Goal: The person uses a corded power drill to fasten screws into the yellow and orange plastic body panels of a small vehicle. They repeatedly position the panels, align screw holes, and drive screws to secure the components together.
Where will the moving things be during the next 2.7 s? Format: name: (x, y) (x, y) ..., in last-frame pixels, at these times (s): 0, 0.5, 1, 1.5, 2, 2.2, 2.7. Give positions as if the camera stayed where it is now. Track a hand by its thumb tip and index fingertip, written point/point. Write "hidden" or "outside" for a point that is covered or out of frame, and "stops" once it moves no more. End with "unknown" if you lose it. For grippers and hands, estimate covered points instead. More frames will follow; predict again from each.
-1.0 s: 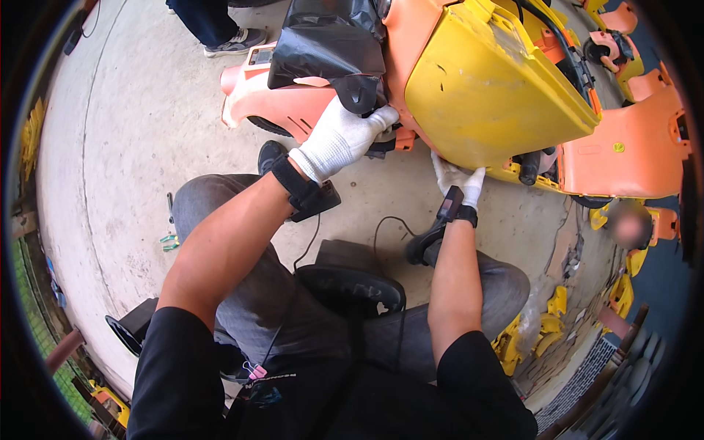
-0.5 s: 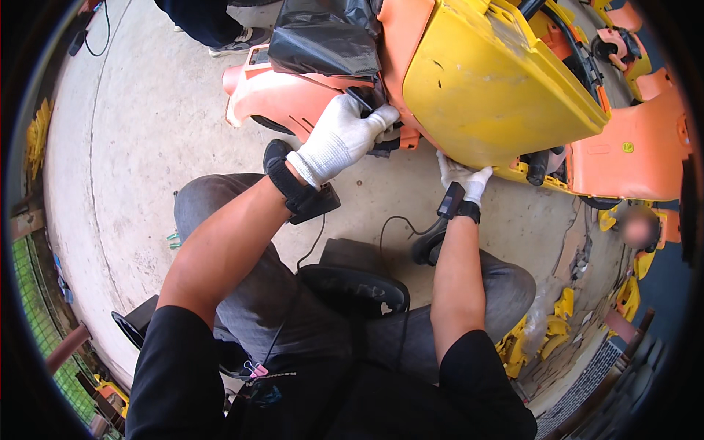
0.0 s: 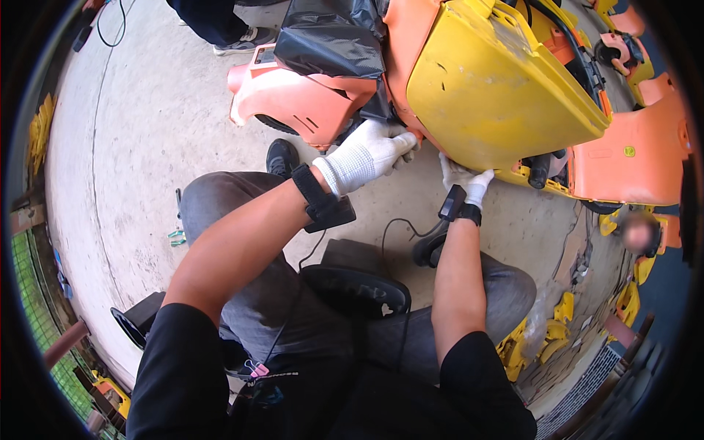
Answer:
left hand: (414, 139)/(412, 153) (439, 197)/(433, 210) (395, 110)/(423, 142) (355, 65)/(362, 68) (383, 141)/(389, 153) (394, 156)/(410, 154) (435, 147)/(430, 162)

